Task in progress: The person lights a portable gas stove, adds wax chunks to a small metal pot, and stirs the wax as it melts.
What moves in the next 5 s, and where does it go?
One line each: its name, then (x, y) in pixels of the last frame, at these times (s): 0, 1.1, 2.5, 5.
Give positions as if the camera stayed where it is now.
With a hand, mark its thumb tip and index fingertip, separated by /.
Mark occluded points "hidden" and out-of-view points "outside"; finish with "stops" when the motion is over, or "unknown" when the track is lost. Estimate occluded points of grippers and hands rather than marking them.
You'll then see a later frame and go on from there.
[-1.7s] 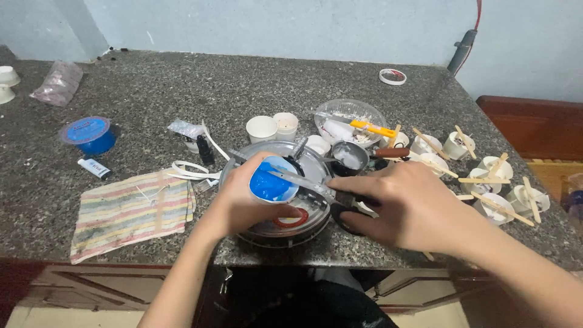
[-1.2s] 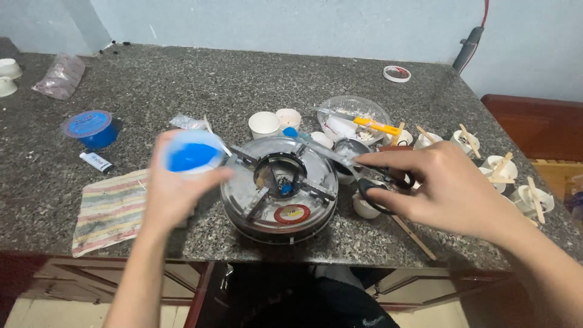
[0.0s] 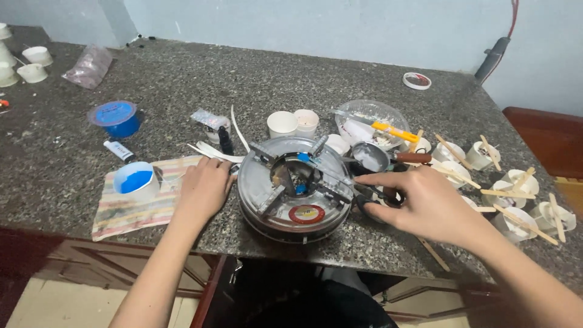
black-handled scissors: (359, 190) (354, 170) (348, 157) hidden
orange and white lighter: hidden (283, 153) (187, 137) hidden
left hand: (231, 177)/(228, 168) (283, 130)/(276, 167) (141, 110)/(204, 153) unknown
right hand: (370, 208)/(362, 184) (373, 192)/(360, 165) (351, 179)/(350, 154) (352, 271)/(361, 230)

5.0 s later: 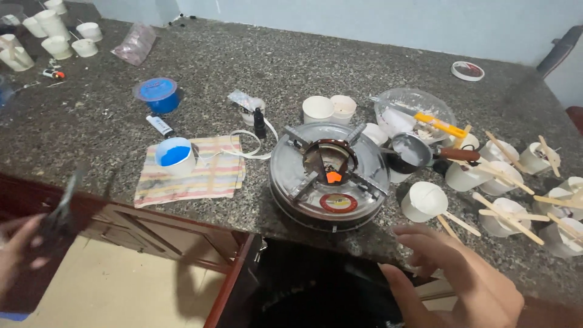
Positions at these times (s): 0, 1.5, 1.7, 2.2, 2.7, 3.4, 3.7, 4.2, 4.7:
orange and white lighter: hidden (255, 169) (259, 173) (265, 180) hidden hidden hidden hidden hidden
small metal pot with wooden handle: (409, 152) (409, 152) (409, 152) (410, 154) (382, 136) (350, 148) stops
small metal stirring spoon: (392, 151) (392, 151) (392, 151) (392, 151) (392, 151) (328, 145) (326, 144) (329, 152) (333, 160)
right hand: (390, 267)/(405, 226) (454, 199)/(462, 165) (456, 175)/(456, 149) (452, 162)/(453, 153) (424, 157)/(422, 147) (389, 170)/(380, 161) (384, 177)/(372, 165) (386, 179)/(371, 168) (391, 177)/(375, 168)

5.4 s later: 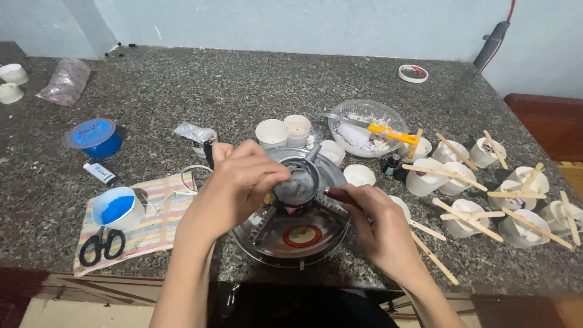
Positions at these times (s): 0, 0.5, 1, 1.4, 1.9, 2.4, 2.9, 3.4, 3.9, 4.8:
small metal stirring spoon: (290, 179) (293, 176) (282, 172) (278, 169) (292, 187) (291, 182) (289, 178) (288, 178) (295, 179) (291, 176)
left hand: (283, 184)/(288, 189) (288, 186)/(289, 186) (272, 155)/(278, 190) (264, 144)/(285, 168) (291, 190)/(285, 208) (295, 175)/(303, 204) (290, 178)/(285, 192) (288, 169)/(289, 202) (296, 172)/(290, 205) (289, 170)/(290, 201)

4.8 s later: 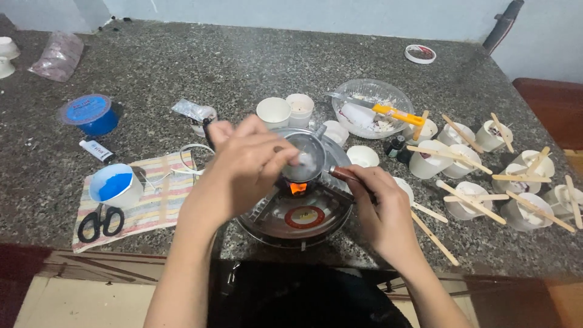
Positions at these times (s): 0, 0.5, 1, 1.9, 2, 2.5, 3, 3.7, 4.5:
small metal stirring spoon: (291, 157) (296, 159) (291, 155) (279, 148) (284, 149) (293, 148) (285, 144) (287, 159) (293, 158)
left hand: (290, 146)/(291, 179) (293, 145)/(300, 170) (298, 153)/(280, 189) (278, 130)/(279, 154) (280, 126)/(278, 156) (292, 132)/(304, 151) (279, 125)/(283, 150) (278, 162)/(289, 165) (284, 163)/(288, 171)
right hand: (349, 181)/(335, 171) (346, 187)/(335, 174) (346, 185)/(334, 176) (349, 186)/(337, 174) (347, 187)/(336, 174) (344, 194)/(331, 176) (345, 192)/(334, 174) (353, 188)/(342, 170) (351, 186)/(339, 166)

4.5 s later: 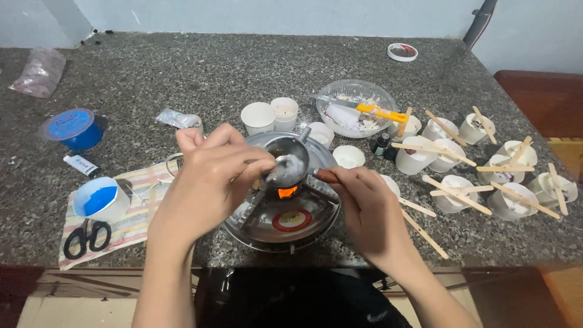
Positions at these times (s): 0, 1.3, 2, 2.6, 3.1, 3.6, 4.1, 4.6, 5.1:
small metal stirring spoon: (275, 163) (272, 159) (260, 147) (246, 162) (248, 158) (255, 153) (261, 159) (264, 154) (274, 158)
left hand: (266, 169)/(271, 177) (260, 170)/(265, 178) (221, 146)/(239, 152) (228, 151)/(243, 159) (239, 150)/(252, 156) (246, 129)/(264, 153) (263, 145)/(269, 163) (260, 140)/(268, 154) (274, 152)/(280, 151)

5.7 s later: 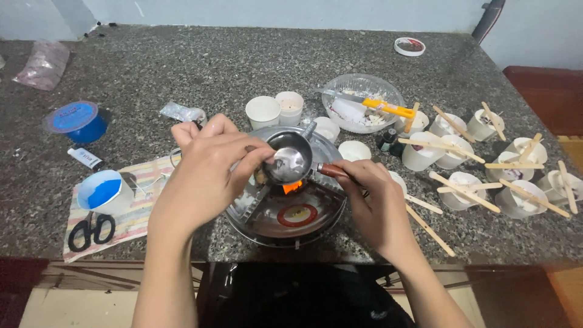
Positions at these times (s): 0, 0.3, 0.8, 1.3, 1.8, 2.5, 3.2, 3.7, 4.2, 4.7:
small metal stirring spoon: (272, 159) (275, 158) (280, 159) (281, 161) (282, 163) (278, 148) (280, 156) (276, 153) (276, 158) (271, 155)
left hand: (270, 152)/(268, 172) (274, 155)/(278, 163) (282, 154)/(282, 173) (281, 155)/(287, 170) (286, 159)/(271, 190) (274, 148)/(274, 152) (274, 157)/(277, 152) (278, 144)/(283, 152) (279, 145)/(286, 163) (273, 138)/(282, 161)

